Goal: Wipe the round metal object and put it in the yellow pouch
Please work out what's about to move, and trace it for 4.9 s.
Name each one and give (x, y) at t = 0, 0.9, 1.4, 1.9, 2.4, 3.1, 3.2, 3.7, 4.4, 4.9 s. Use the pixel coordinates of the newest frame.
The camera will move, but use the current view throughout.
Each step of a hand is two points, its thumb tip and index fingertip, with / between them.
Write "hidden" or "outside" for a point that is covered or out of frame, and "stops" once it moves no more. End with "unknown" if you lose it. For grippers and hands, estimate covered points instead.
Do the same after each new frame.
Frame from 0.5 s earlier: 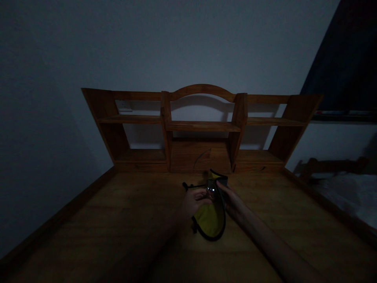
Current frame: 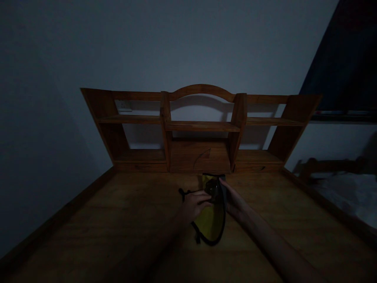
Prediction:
yellow and grey cloth pouch with black trim: (210, 215) (210, 209) (213, 214) (212, 214) (208, 213) (215, 211) (218, 206) (213, 209) (211, 201) (209, 200)
left hand: (212, 204)/(214, 200) (208, 201)/(218, 195) (212, 205)/(219, 201) (210, 205)/(217, 201) (208, 201)/(217, 196) (208, 202)/(217, 196) (208, 203)/(217, 196) (207, 206)/(211, 204) (207, 202)/(204, 185) (209, 202)/(204, 184)
right hand: (219, 181)/(212, 185) (222, 180)/(221, 179) (218, 189)/(215, 181) (219, 187)/(214, 184) (221, 182)/(214, 182) (226, 179)/(224, 180) (231, 177)/(229, 178) (212, 197)/(211, 204) (209, 203)/(203, 193) (209, 202)/(205, 203)

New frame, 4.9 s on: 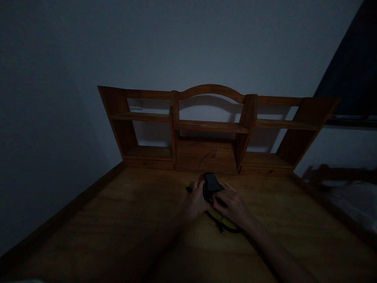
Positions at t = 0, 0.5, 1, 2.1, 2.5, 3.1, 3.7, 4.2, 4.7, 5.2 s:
yellow and grey cloth pouch with black trim: (215, 200) (225, 200) (215, 204) (211, 207) (210, 209) (211, 210) (210, 212) stops
left hand: (215, 203)/(210, 184) (215, 197)/(209, 178) (210, 194)/(206, 176) (208, 193)/(208, 177) (210, 197)/(208, 178) (209, 199)/(208, 179) (211, 197)/(207, 178) (209, 194)/(207, 178) (208, 193)/(206, 176) (213, 196)/(207, 177)
right hand: (215, 202)/(211, 202) (244, 180)/(240, 178) (215, 201)/(209, 187) (211, 205)/(205, 188) (215, 207)/(205, 197) (218, 209)/(205, 196) (217, 210)/(205, 192) (216, 210)/(208, 187) (215, 206)/(206, 193) (218, 208)/(206, 192)

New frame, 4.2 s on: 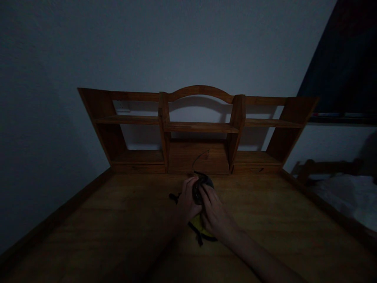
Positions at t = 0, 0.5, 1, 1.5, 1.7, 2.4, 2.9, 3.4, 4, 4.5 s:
left hand: (201, 196)/(198, 180) (200, 195)/(197, 178) (205, 198)/(199, 179) (202, 197)/(198, 178) (203, 196)/(198, 178) (205, 198)/(200, 179) (203, 199)/(199, 178) (208, 202)/(201, 180) (207, 199)/(200, 179) (204, 202)/(202, 181)
right hand: (208, 212)/(199, 189) (208, 209)/(198, 196) (210, 210)/(197, 195) (209, 213)/(198, 189) (211, 210)/(197, 197) (212, 209)/(201, 199) (211, 212)/(201, 193) (213, 210)/(209, 206) (211, 210)/(208, 206) (209, 211)/(200, 201)

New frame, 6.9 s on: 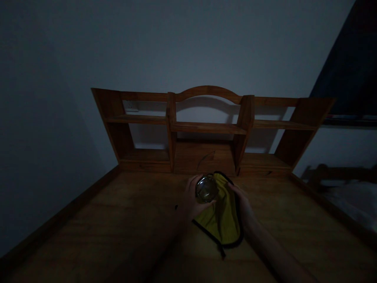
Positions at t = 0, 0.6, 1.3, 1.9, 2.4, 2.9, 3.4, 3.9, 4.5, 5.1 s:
yellow and grey cloth pouch with black trim: (221, 212) (213, 225) (212, 224) (213, 224) (213, 225) (213, 225) (219, 217) stops
left hand: (213, 200)/(203, 177) (206, 200)/(207, 181) (209, 202)/(206, 181) (210, 203)/(207, 181) (207, 199)/(206, 181) (207, 199)/(206, 181) (213, 204)/(205, 180) stops
right hand: (229, 186)/(220, 182) (214, 212)/(202, 196) (216, 213)/(206, 204) (217, 210)/(208, 202) (215, 211)/(209, 207) (213, 209)/(209, 208) (228, 192)/(228, 188) (229, 184)/(224, 183) (227, 185)/(223, 182) (231, 189)/(222, 184)

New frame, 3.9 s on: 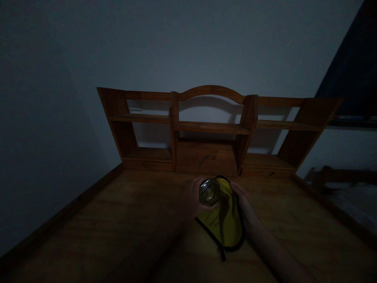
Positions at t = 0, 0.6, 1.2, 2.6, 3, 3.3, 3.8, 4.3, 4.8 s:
round shiny metal object: (209, 193) (209, 192) (209, 191) (209, 192) (212, 193) (209, 192) (212, 195) (213, 204) (214, 201)
yellow and grey cloth pouch with black trim: (223, 216) (223, 217) (223, 216) (224, 220) (224, 220) (224, 220) (223, 221) (224, 227) (222, 226)
left hand: (217, 204)/(207, 179) (216, 205)/(206, 180) (216, 203)/(207, 179) (216, 203)/(206, 180) (214, 204)/(208, 181) (214, 201)/(206, 180) (217, 207)/(209, 183) (221, 217)/(215, 189) (221, 213)/(214, 185)
right hand: (231, 184)/(226, 183) (229, 184)/(225, 182) (233, 189)/(224, 184) (225, 187)/(222, 183) (223, 189)/(220, 186) (223, 189)/(220, 186) (228, 186)/(217, 182) (219, 194)/(215, 185) (220, 192)/(220, 187)

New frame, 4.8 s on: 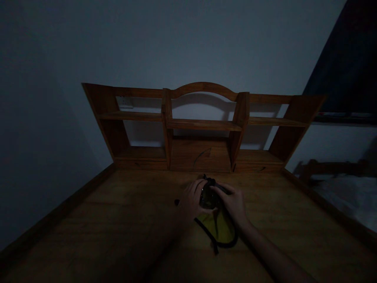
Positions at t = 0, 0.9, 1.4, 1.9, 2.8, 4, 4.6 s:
round shiny metal object: (208, 197) (202, 187) (207, 197) (210, 203) (206, 198) (210, 187) (211, 190)
yellow and grey cloth pouch with black trim: (216, 220) (212, 216) (206, 224) (208, 227) (210, 230) (209, 223) (208, 223)
left hand: (214, 209)/(208, 182) (206, 196)/(201, 175) (212, 214)/(211, 182) (205, 210)/(215, 186) (212, 212)/(208, 186) (212, 194)/(208, 178) (213, 201)/(210, 180)
right hand: (214, 188)/(213, 183) (211, 194)/(210, 176) (215, 184)/(207, 179) (216, 183)/(208, 191) (208, 195)/(207, 182) (214, 190)/(216, 175) (221, 182)/(214, 177)

